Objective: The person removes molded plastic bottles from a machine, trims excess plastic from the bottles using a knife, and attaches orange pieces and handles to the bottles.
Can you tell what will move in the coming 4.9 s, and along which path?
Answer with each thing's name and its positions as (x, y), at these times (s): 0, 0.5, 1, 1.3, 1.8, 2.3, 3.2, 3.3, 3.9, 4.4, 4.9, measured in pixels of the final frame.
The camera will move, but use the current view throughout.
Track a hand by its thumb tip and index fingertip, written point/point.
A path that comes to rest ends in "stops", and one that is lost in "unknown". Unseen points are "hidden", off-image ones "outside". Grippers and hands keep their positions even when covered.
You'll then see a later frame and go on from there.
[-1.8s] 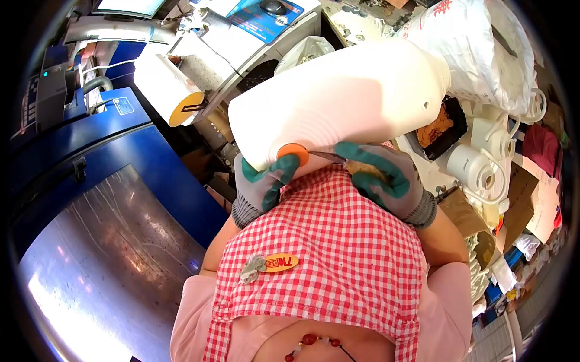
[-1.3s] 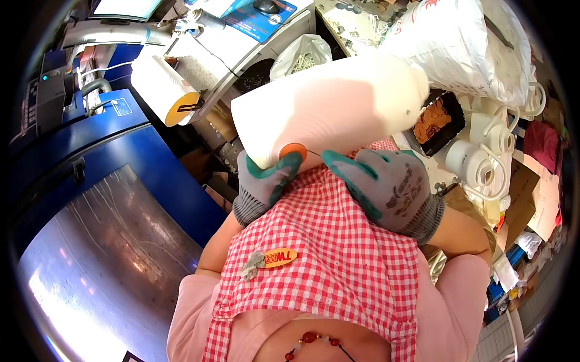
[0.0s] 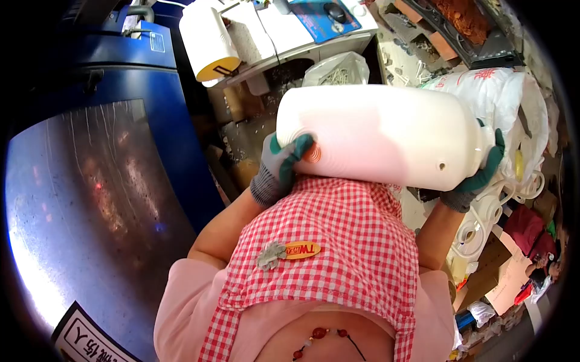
white plastic bottle: (381, 136) (393, 126) (265, 67) (299, 67) (280, 48) (179, 39) (180, 44) (180, 44) (185, 44) (235, 13) (235, 13)
white plastic bottle: (209, 41) (209, 41) (209, 41) (209, 41) (194, 40) (240, 156) (239, 146) (240, 146) (244, 145) (289, 132) (263, 98)
left hand: (303, 140)/(310, 136) (301, 151)/(292, 139) (300, 111)/(311, 102) (273, 141)/(279, 127) (184, 73)/(182, 71) (231, 199)/(234, 195) (229, 183)/(236, 187) (229, 183)/(235, 188) (230, 184)/(234, 183) (232, 171)/(231, 153) (182, 132)/(179, 113)
right hand: (495, 151)/(494, 130) (472, 118)/(476, 106) (330, 153)/(340, 85) (355, 115)/(359, 104) (327, 108)/(332, 94) (223, 46)/(223, 30) (233, 58)/(226, 36) (236, 57)/(226, 36) (239, 58)/(230, 37) (300, 67)/(287, 77) (278, 24)/(263, 24)

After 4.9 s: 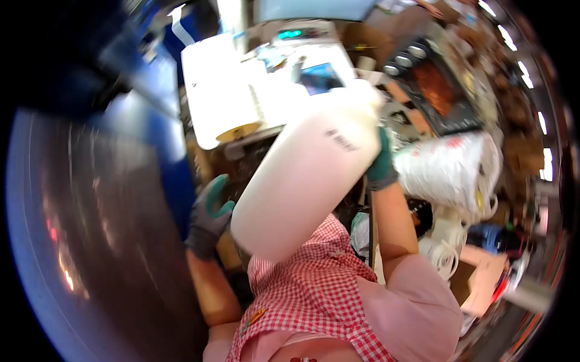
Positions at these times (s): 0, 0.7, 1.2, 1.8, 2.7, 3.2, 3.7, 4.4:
white plastic bottle: (306, 174) (456, 173) (432, 154) (432, 146) (424, 145) (430, 148) (468, 166) (451, 189)
yellow-handled knife: (478, 197) (478, 197) (478, 197) (478, 197) (478, 197) (478, 197) (483, 194) (436, 208)
dark metal pipe: (483, 169) (483, 169) (480, 162) (514, 174) (450, 144) (492, 147) (486, 154) (486, 154)
left hand: (230, 202)/(224, 177) (448, 143)/(429, 114) (420, 162)/(422, 141) (422, 155)/(426, 136) (423, 155)/(425, 135) (424, 158)/(427, 137) (444, 176)/(455, 157) (435, 216)/(436, 196)
right hand: (375, 121)/(352, 111) (458, 175)/(462, 160) (480, 164)/(483, 159) (519, 172)/(520, 170) (454, 141)/(454, 145) (484, 147)/(490, 142) (484, 199)/(488, 195) (445, 214)/(444, 207)

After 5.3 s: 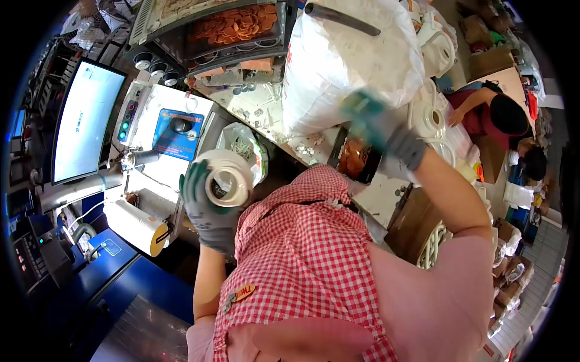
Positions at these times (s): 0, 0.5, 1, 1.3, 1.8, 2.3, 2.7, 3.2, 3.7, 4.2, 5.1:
white plastic bottle: (225, 179) (240, 182) (246, 193) (231, 206) (217, 231) (212, 241) (201, 252) (224, 259) (327, 276) (434, 280) (447, 275)
yellow-handled knife: (380, 90) (409, 55) stops
blue sliding machine door with window: (145, 330) (145, 330) (145, 330) (145, 330) (145, 330) (145, 330) (145, 330) outside hidden hidden hidden
left hand: (246, 191)/(214, 167) (245, 180)/(216, 149) (248, 189)/(233, 167) (232, 205)/(220, 191) (192, 219)/(191, 201) (199, 229)/(192, 218) (174, 229)/(164, 219) (83, 314)/(88, 311) (174, 230)/(164, 226) (435, 257)/(439, 252) (494, 245)/(497, 237)
right hand: (354, 127)/(347, 110) (337, 33)/(347, 35) (248, 176)/(243, 157) (243, 214)/(223, 184) (222, 225)/(214, 212) (218, 240)/(210, 226) (210, 250)/(199, 236) (256, 279)/(246, 282) (316, 290)/(332, 275) (426, 290)/(441, 286) (452, 289)/(458, 286)

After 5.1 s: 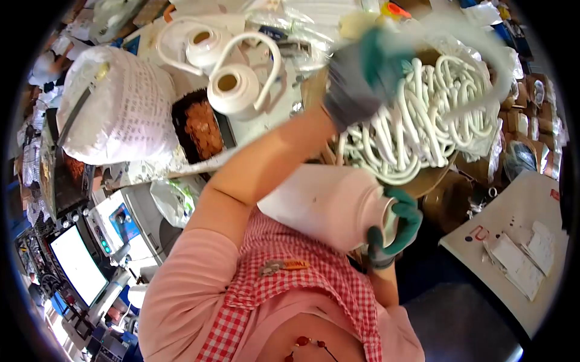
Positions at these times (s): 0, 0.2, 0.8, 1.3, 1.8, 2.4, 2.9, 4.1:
white plastic bottle: (331, 206) (309, 226) (182, 301) (153, 330) (162, 303) (149, 298) (157, 272) (250, 99)
white U-shaped plastic handle: (462, 41) (324, 30) (120, 226) (101, 266) (101, 250) (103, 247) (135, 227) hidden
left hand: (398, 71)/(390, 50) (302, 89)/(291, 74) (126, 246)/(143, 244) (117, 278)/(128, 282) (124, 288)/(124, 275) (142, 315)/(144, 310) (145, 290)/(142, 284) (162, 231)/(134, 235)
right hand: (367, 226)/(395, 207) (357, 250)/(389, 222) (210, 306)/(203, 307) (178, 332)/(159, 340) (138, 267)/(130, 239) (153, 266)/(151, 265) (197, 252)/(185, 233) (266, 145)/(269, 142)

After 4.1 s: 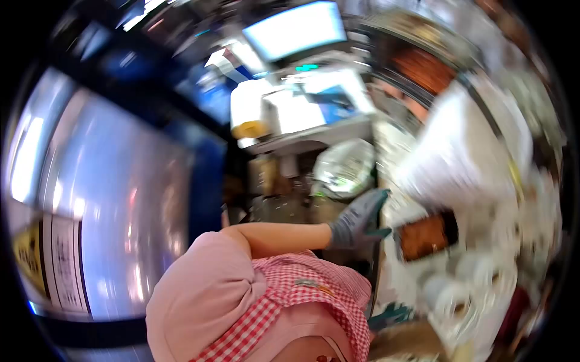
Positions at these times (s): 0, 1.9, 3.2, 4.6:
white plastic bottle: hidden (87, 234) (261, 107) (314, 113)
blue sliding machine door with window: (109, 199) (109, 199) (122, 111) (158, 114)
left hand: (381, 232)/(383, 190) (131, 264)/(135, 262) (158, 74)/(159, 74) (284, 120)/(290, 119)
right hand: (401, 296)/(401, 296) (90, 211)/(91, 206) (284, 95)/(294, 87) (402, 75)/(405, 72)

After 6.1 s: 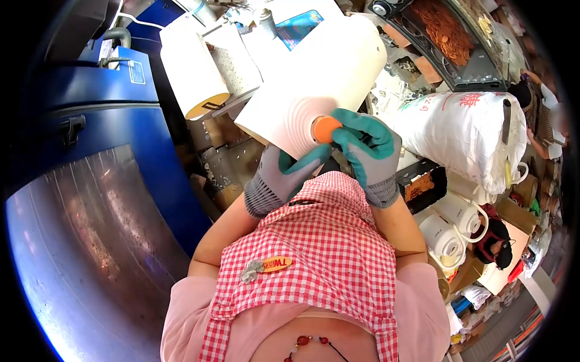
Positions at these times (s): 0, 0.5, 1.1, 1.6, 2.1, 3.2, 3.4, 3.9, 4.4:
white plastic bottle: (315, 91) (321, 102) (331, 150) (323, 169) (368, 181) (392, 176) (389, 177) (379, 183) (379, 171)
yellow-handled knife: (507, 168) (507, 168) (507, 168) (507, 168) (507, 168) (395, 218) (383, 221) (375, 226) hidden
orange plastic disc: (326, 129) (334, 139) (338, 164) (332, 178) (324, 184) (362, 209) (352, 210) (342, 216) (345, 208)
left hand: (320, 161)/(307, 127) (325, 167)/(316, 135) (324, 176)/(318, 174) (321, 184)/(317, 184) (321, 185)/(323, 175) (355, 216)/(351, 203) (344, 217)/(342, 202) (335, 223)/(332, 202) (346, 210)/(344, 195)
right hand: (342, 135)/(343, 118) (347, 143)/(344, 131) (352, 173)/(349, 159) (341, 182)/(345, 166) (445, 172)/(456, 150) (408, 231)/(407, 213) (393, 233)/(395, 217) (387, 236)/(388, 224) (410, 234)/(412, 214)

